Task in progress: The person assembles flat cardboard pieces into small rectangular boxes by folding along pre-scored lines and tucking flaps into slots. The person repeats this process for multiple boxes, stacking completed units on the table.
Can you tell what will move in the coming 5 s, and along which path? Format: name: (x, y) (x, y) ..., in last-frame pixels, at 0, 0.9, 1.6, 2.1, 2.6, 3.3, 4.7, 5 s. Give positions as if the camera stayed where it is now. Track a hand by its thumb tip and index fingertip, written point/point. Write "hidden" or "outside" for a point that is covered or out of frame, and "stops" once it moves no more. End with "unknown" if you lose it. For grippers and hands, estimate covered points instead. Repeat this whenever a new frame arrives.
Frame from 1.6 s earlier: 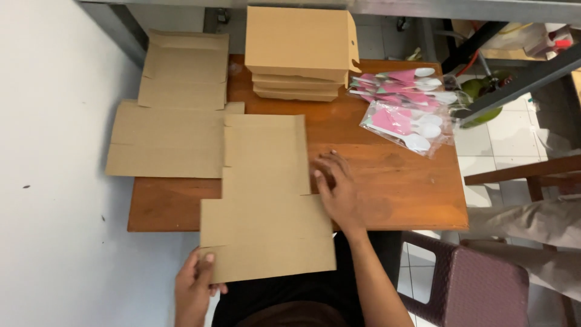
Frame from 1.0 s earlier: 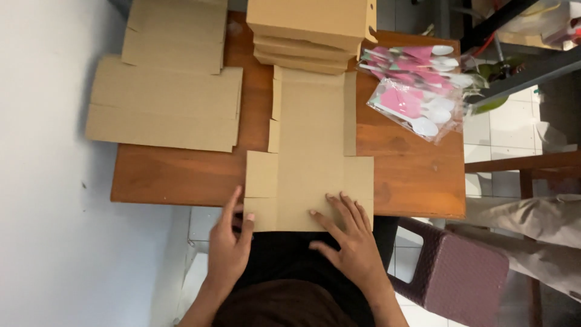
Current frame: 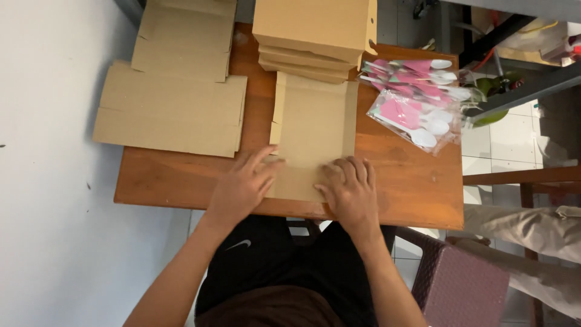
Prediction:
flat brown cardboard box blank: (311, 148) (315, 143) (319, 137) (309, 144) (310, 153) (310, 155) (307, 147) (311, 145)
left hand: (273, 179)/(279, 166) (286, 182)/(292, 157) (285, 182)/(291, 156) (288, 189)/(289, 166) (283, 190)/(287, 173) (283, 191)/(287, 174) (282, 187)/(284, 171) (285, 184)/(287, 169)
right hand: (315, 184)/(325, 169) (335, 216)/(330, 192) (368, 222)/(370, 201) (370, 213)/(369, 193) (365, 222)/(367, 201) (365, 223)/(366, 201) stops

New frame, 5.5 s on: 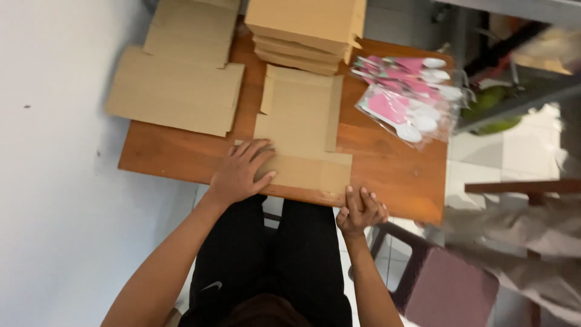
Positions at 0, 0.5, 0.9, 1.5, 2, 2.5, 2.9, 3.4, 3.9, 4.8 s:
flat brown cardboard box blank: (294, 134) (294, 132) (293, 131) (292, 133) (288, 131) (291, 124) (290, 123) (293, 124) (288, 141) (290, 140)
left hand: (275, 175)/(274, 154) (271, 170)/(274, 151) (271, 172)/(274, 153) (267, 172)/(273, 152) (269, 177)/(273, 152) (265, 170)/(272, 144) (269, 171)/(272, 143) (268, 176)/(273, 144) (235, 200)/(248, 197) (273, 217)/(275, 191)
right hand: (341, 213)/(347, 188) (346, 206)/(353, 186) (274, 181)/(282, 164) (323, 200)/(335, 178) (280, 188)/(287, 167) (315, 189)/(318, 166) (290, 175)/(302, 155) (313, 182)/(334, 158) (328, 208)/(319, 200) (280, 218)/(292, 191)

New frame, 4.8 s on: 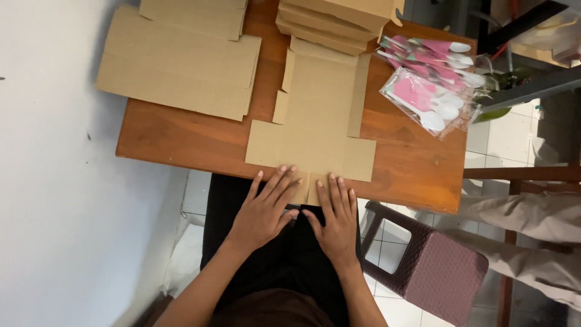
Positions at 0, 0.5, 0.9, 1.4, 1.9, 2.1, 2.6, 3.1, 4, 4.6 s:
left hand: (300, 211)/(301, 182) (278, 197)/(291, 189) (293, 214)/(287, 215) (285, 204)/(282, 188) (283, 169)/(260, 141) (292, 167)/(295, 143) (301, 160)/(307, 135) (309, 167)/(305, 132) (273, 152)/(267, 120) (294, 133)/(283, 100)
right hand: (303, 210)/(318, 182) (320, 206)/(317, 191) (315, 218)/(332, 226) (339, 206)/(337, 199) (340, 178)/(369, 162) (348, 172)/(365, 158) (323, 159)/(325, 138) (312, 195)/(324, 168) (328, 150)/(334, 129) (332, 150)/(371, 125)

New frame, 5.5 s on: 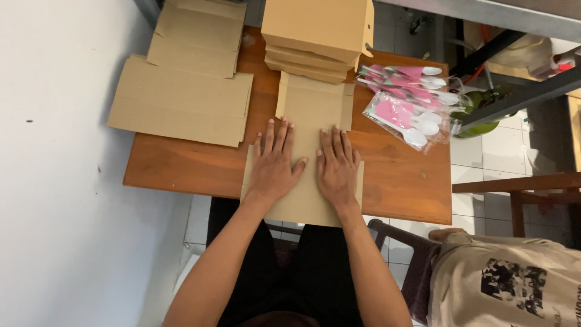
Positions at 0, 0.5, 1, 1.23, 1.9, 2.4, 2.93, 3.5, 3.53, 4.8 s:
flat brown cardboard box blank: (308, 152) (307, 153) (306, 163) (306, 173) stops
left hand: (305, 160)/(293, 127) (308, 165)/(294, 149) (297, 173)/(307, 155) (291, 163)/(294, 154) (293, 141)/(288, 119) (301, 144)/(292, 125) (310, 145)/(294, 125) (305, 155)/(310, 137) (304, 153)/(308, 135) (306, 126)/(310, 109)
right hand: (320, 150)/(322, 132) (327, 162)/(326, 150) (312, 169)/(313, 151) (323, 163)/(322, 154) (330, 142)/(339, 128) (317, 137)/(332, 116) (323, 141)/(328, 132) (315, 142)/(319, 135) (317, 142)/(321, 134) (311, 126)/(313, 107)

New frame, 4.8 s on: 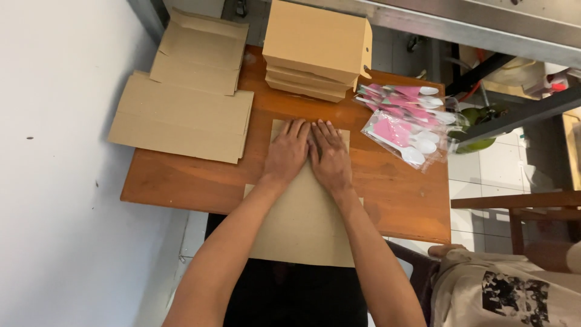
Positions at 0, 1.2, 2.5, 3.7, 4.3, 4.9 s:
left hand: (305, 142)/(308, 125) (301, 143)/(292, 124) (302, 144)/(302, 129) (312, 171)/(299, 141) (310, 176)/(305, 170) (278, 194)/(262, 166)
right hand: (310, 142)/(312, 124) (330, 142)/(336, 132) (320, 142)/(323, 130) (319, 164)/(330, 144) (314, 174)/(318, 176) (353, 187)/(371, 174)

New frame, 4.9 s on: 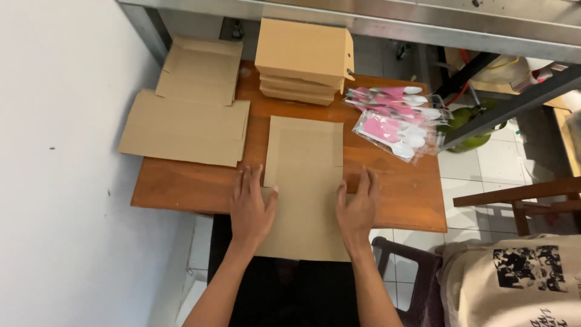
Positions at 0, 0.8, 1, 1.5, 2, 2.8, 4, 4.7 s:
flat brown cardboard box blank: (304, 188) (300, 178) (302, 176) stops
left hand: (275, 190)/(259, 166) (298, 193)/(286, 162) (299, 190)/(286, 158) (302, 193)/(287, 159) (302, 196)/(285, 173) (294, 215)/(291, 192) (293, 245)/(292, 207) (292, 237)/(296, 226)
right hand: (345, 181)/(361, 168) (305, 184)/(314, 177) (306, 182)/(311, 167) (297, 215)/(304, 192) (348, 222)/(355, 208) (329, 213)/(329, 198) (302, 248)/(306, 200) (307, 242)/(302, 221)

